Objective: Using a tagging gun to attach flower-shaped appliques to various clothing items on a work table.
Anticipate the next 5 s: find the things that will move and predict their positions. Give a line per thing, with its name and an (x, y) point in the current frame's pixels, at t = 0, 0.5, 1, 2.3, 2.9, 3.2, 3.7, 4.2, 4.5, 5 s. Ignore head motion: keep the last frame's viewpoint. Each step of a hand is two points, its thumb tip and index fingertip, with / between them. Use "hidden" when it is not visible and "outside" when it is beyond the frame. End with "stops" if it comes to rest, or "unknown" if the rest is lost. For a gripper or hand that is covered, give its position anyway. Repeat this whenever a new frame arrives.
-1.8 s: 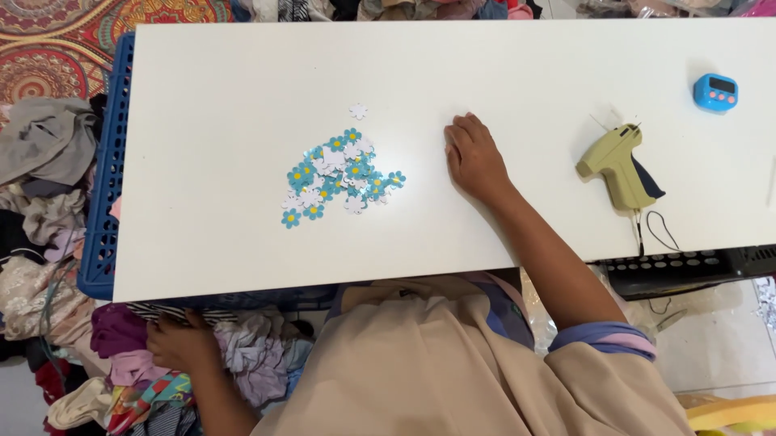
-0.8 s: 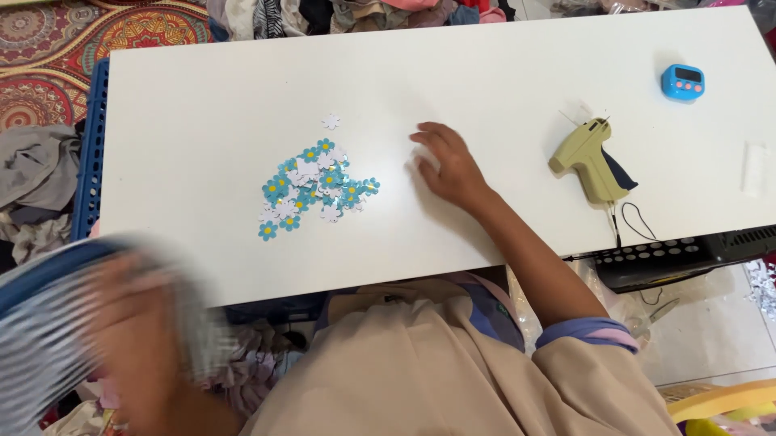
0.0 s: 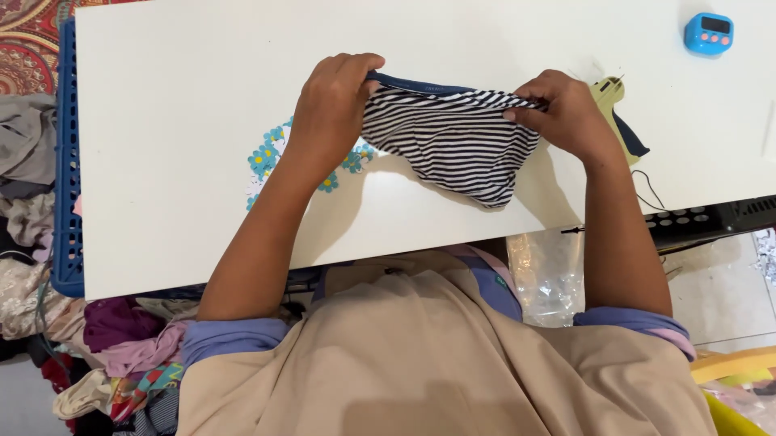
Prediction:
navy and white striped underwear: (455, 139) (477, 113) (468, 124) (483, 134) (485, 162) (471, 160) (484, 158) (482, 158) (490, 140) (490, 140)
olive green tagging gun: (614, 111) (614, 111) (614, 111) (614, 111) (614, 111) (614, 111) (595, 118) (620, 126) (476, 187) (463, 188)
left hand: (368, 83)/(379, 63) (423, 165)/(426, 163) (419, 200)/(419, 191) (442, 166)/(438, 163) (420, 171)/(425, 155) (419, 165)/(423, 161) (415, 160)/(416, 162) (411, 154)/(420, 151) (407, 158)/(409, 152) (403, 155)/(407, 154)
right hand: (506, 115)/(515, 105) (540, 151)/(554, 140) (511, 154)/(506, 138) (456, 196)/(477, 157) (536, 162)/(533, 161) (492, 140)/(505, 132) (574, 135)/(613, 116) (607, 152)/(600, 123) (484, 210)/(453, 182) (461, 205)/(439, 187)

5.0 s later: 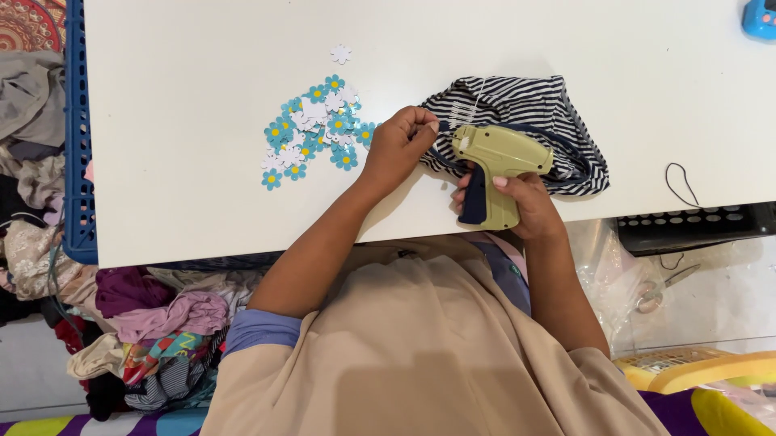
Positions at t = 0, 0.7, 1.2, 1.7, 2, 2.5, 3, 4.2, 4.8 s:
navy and white striped underwear: (527, 115) (538, 120) (530, 117) (532, 118) (531, 115) (533, 116) (535, 114) (539, 119) (543, 120)
olive green tagging gun: (500, 165) (491, 151) stops
blue and white flower applique: hidden hidden hidden hidden (370, 126) (375, 93) (375, 97) (410, 139) (410, 139)
left hand: (432, 127)/(436, 127) (444, 130)/(439, 113) (361, 97)/(365, 79) (385, 147)/(371, 129) (377, 116)/(373, 123) (361, 84)/(361, 96) (360, 83)/(364, 98) (368, 125)/(369, 118) (371, 122)/(373, 116)
right hand: (491, 184)/(468, 164) (480, 166)/(476, 136) (478, 162)/(464, 137) stops

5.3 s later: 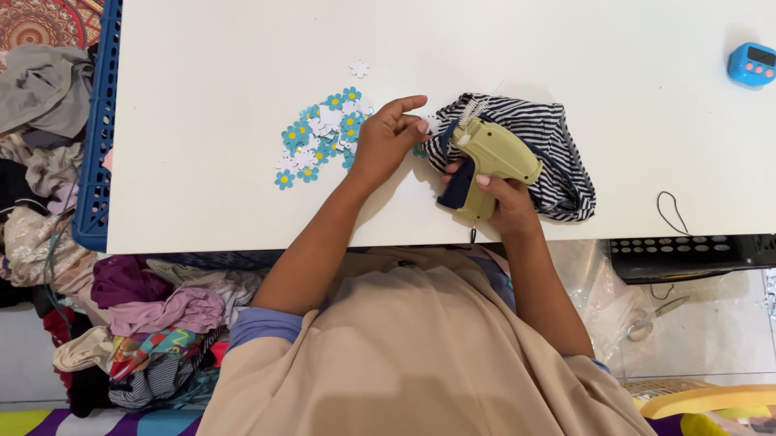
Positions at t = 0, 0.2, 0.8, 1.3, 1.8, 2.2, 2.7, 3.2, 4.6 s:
navy and white striped underwear: (540, 138) (538, 137) (539, 136) (558, 146) (566, 142) (561, 142) (561, 143) (564, 144) (556, 147)
olive green tagging gun: (490, 161) (488, 164) (488, 162) (506, 152) (520, 136) (513, 138) (513, 139) (519, 141) (514, 153)
blue and white flower applique: (430, 124) (434, 123) (434, 121) (449, 114) (452, 106) (451, 108) (455, 108) (457, 111) hidden
left hand: (423, 124)/(425, 104) (427, 126)/(427, 115) (429, 125)/(429, 120) (441, 107)/(442, 110) (444, 99)/(445, 104) (443, 101)/(445, 105) (444, 106)/(444, 106) (449, 109)/(448, 108) (452, 123)/(454, 115)
right hand: (479, 182)/(463, 153) (477, 181)/(460, 155) (475, 178)/(459, 152) (476, 172)/(472, 143) (482, 164)/(482, 130) (482, 165)/(478, 135) (480, 167)/(477, 134) (476, 169)/(481, 130) (463, 171)/(465, 143)

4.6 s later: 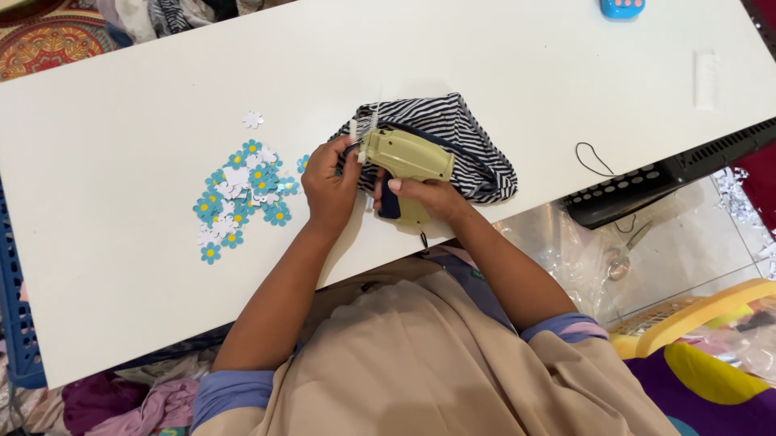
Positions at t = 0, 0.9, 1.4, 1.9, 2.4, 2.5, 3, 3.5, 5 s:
navy and white striped underwear: (455, 140) (408, 145) (411, 143) (443, 234) hidden hidden hidden hidden hidden
olive green tagging gun: (406, 166) (551, 131) (537, 97) stops
left hand: (351, 149)/(350, 141) (321, 135)/(321, 124) (359, 149)/(357, 141) (369, 252)/(366, 239) (346, 226)/(343, 226) (347, 226)/(344, 225) (302, 238)/(302, 237) (118, 406)/(87, 435) unknown
right hand: (375, 193)/(371, 162) (512, 156)/(525, 116) (489, 137)/(515, 91) (493, 233)/(487, 215) outside outside (418, 163)/(419, 136) (437, 169)/(432, 150) (369, 173)/(359, 144)

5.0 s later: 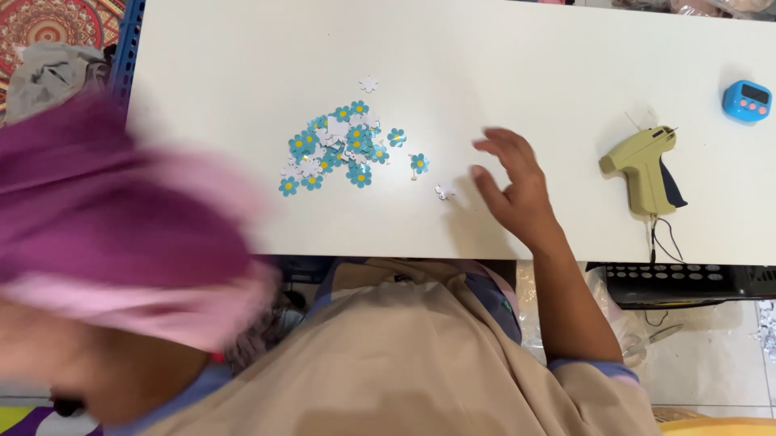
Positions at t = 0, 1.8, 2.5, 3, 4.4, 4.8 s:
purple underwear: hidden (542, 133) (467, 190) (511, 189) (551, 149) (515, 123)
right hand: (477, 173)/(480, 144) (551, 110)/(553, 112) (488, 177)/(478, 171) (529, 170)/(537, 138) (494, 190)/(515, 138) (547, 108)/(547, 103)

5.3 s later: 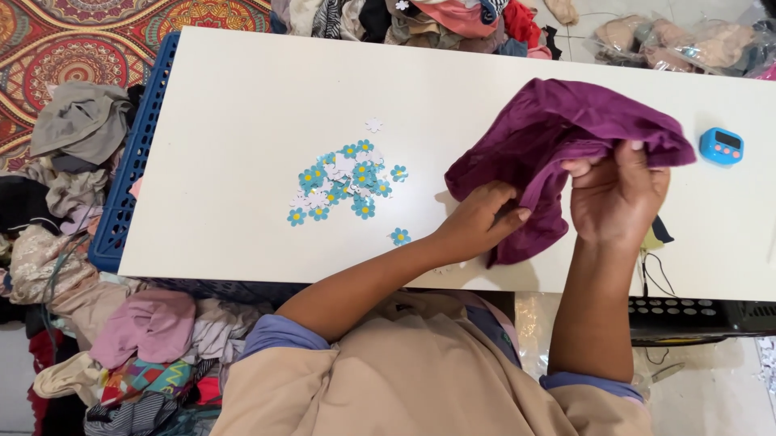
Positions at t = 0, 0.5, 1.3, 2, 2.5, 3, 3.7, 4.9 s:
olive green tagging gun: (656, 234) (656, 234) (656, 234) (627, 192) (673, 175) (507, 201) (512, 204) (500, 201)
purple underwear: (558, 145) (605, 192) (540, 212) (541, 212) (541, 211) (566, 204) stops
left hand: (523, 214)/(516, 204) (498, 196)/(482, 179) (446, 216)/(443, 218) (463, 199)/(455, 196) (461, 194)/(455, 194) (458, 186)/(459, 186) (454, 180)/(458, 183) (462, 188)/(459, 180)
right hand: (624, 140)/(625, 126) (697, 196)/(706, 180) (633, 214)/(666, 207) (611, 202)/(657, 196) (670, 195)/(666, 198) (515, 237)/(489, 212) (507, 238)/(484, 214) (498, 224)/(473, 202)

